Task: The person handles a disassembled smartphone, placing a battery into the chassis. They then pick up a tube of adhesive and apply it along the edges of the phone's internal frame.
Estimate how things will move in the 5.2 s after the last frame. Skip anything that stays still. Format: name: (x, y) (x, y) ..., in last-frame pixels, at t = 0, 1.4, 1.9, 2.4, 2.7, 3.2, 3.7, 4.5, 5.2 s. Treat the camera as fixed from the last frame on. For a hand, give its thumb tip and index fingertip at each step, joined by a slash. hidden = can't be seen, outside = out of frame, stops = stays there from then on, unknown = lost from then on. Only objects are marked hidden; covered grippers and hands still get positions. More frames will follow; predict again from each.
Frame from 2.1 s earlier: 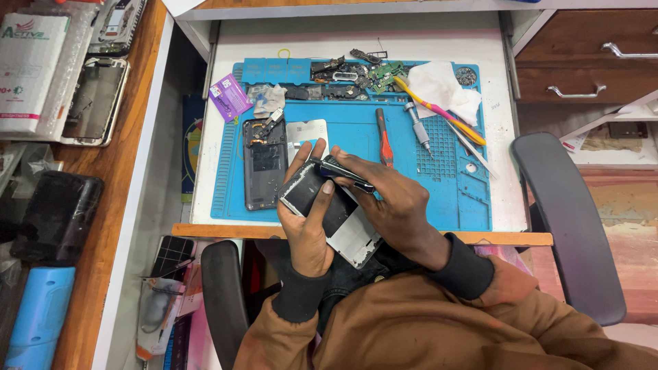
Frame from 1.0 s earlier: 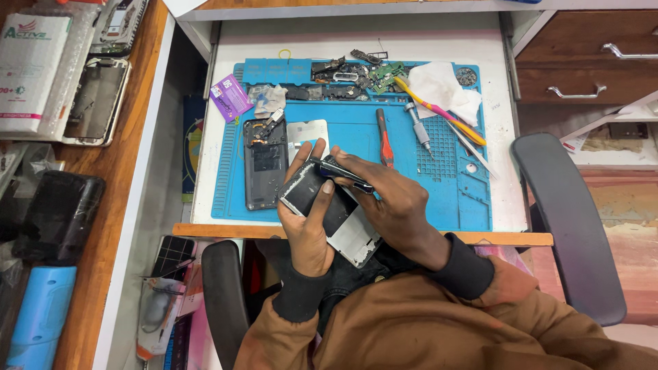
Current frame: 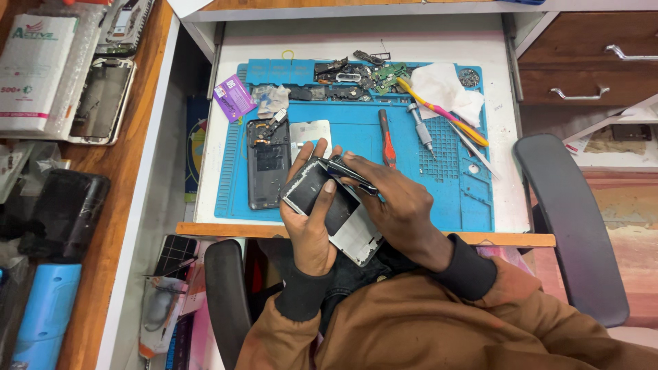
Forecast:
black and silver phone frame: (333, 212) (363, 195) (341, 194) stops
black adhesive tube: (350, 177) (405, 126) (366, 177) (338, 212) (336, 217) (336, 218) (339, 216) stops
left hand: (335, 183)/(310, 146) (306, 167)/(364, 131) (302, 167)/(335, 128) (315, 168)/(328, 126) stops
right hand: (346, 183)/(348, 158) (422, 121)/(396, 119) (363, 179)/(359, 153) (333, 223)/(327, 197) (331, 225)/(325, 201) (332, 224)/(326, 200) (334, 223)/(329, 199) stops

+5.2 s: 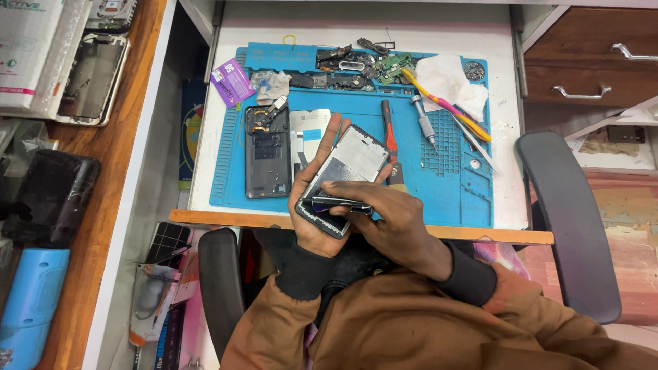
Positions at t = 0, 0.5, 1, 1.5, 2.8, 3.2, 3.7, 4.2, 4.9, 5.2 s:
black adhesive tube: (340, 205) (339, 208) (343, 201) (339, 206) (344, 196) stops
right hand: (333, 213)/(331, 187) (333, 214)/(331, 188) (337, 211)/(332, 184) (334, 213)/(330, 188) (339, 205)/(335, 180) stops

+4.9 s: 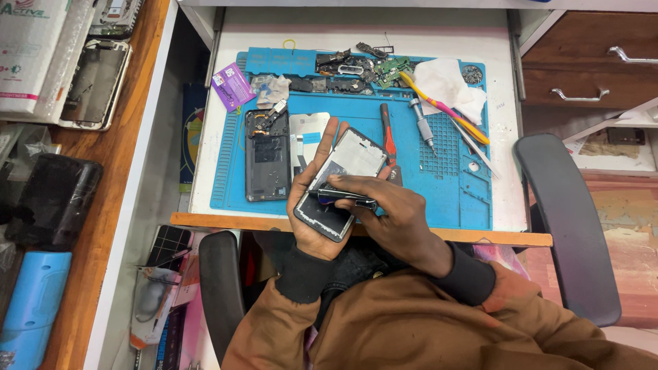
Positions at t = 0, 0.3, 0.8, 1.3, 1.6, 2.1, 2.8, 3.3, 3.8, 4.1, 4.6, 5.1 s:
black adhesive tube: (344, 197) (345, 197) (349, 189) (347, 191) (349, 190) (350, 187) (354, 181) stops
right hand: (343, 204)/(337, 179) (343, 204)/(337, 178) (343, 197)/(341, 174) (344, 199)/(342, 174) (345, 198)/(343, 173) (346, 196)/(344, 172) (347, 189)/(348, 166) (351, 185)/(349, 163) (347, 189)/(347, 167) (348, 191)/(346, 167) (350, 186)/(351, 163) (350, 187)/(351, 163)

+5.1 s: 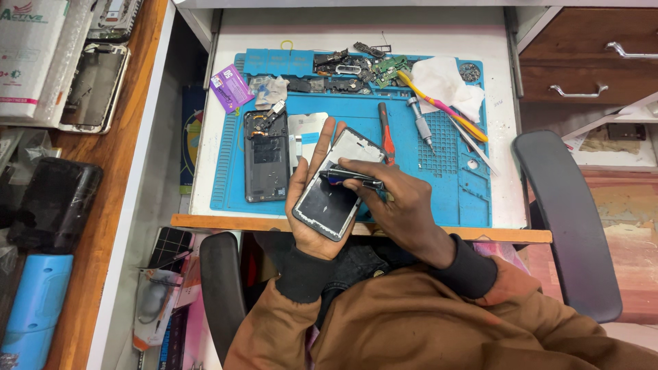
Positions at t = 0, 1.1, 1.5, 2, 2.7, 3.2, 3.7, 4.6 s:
black adhesive tube: (353, 178) (354, 179) (376, 159) (367, 171) (356, 182) (357, 179) (357, 179) (362, 172)
left hand: (299, 157)/(329, 121) (300, 158)/(330, 120) (307, 165)/(329, 123) (307, 161)/(339, 124) stops
right hand: (347, 186)/(347, 162) (348, 184)/(348, 160) (370, 162)/(368, 142) (361, 177)/(356, 156) (349, 191)/(348, 163) (351, 187)/(351, 163) (352, 188)/(351, 163) (353, 182)/(356, 157)

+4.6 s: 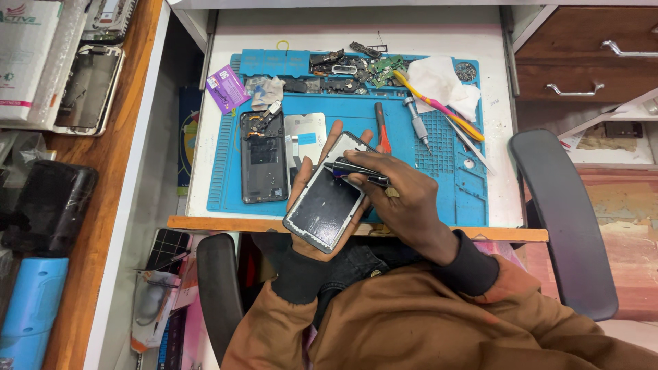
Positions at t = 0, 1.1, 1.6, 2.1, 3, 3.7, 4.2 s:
black adhesive tube: (358, 172) (355, 179) (361, 169) (362, 167) (362, 167) (368, 162) (363, 167)
right hand: (349, 181)/(352, 157) (349, 186)/(349, 161) (352, 179)/(355, 156) (353, 177)/(356, 153) (355, 173)/(356, 150) (359, 169)/(362, 146) (354, 174)/(357, 150)

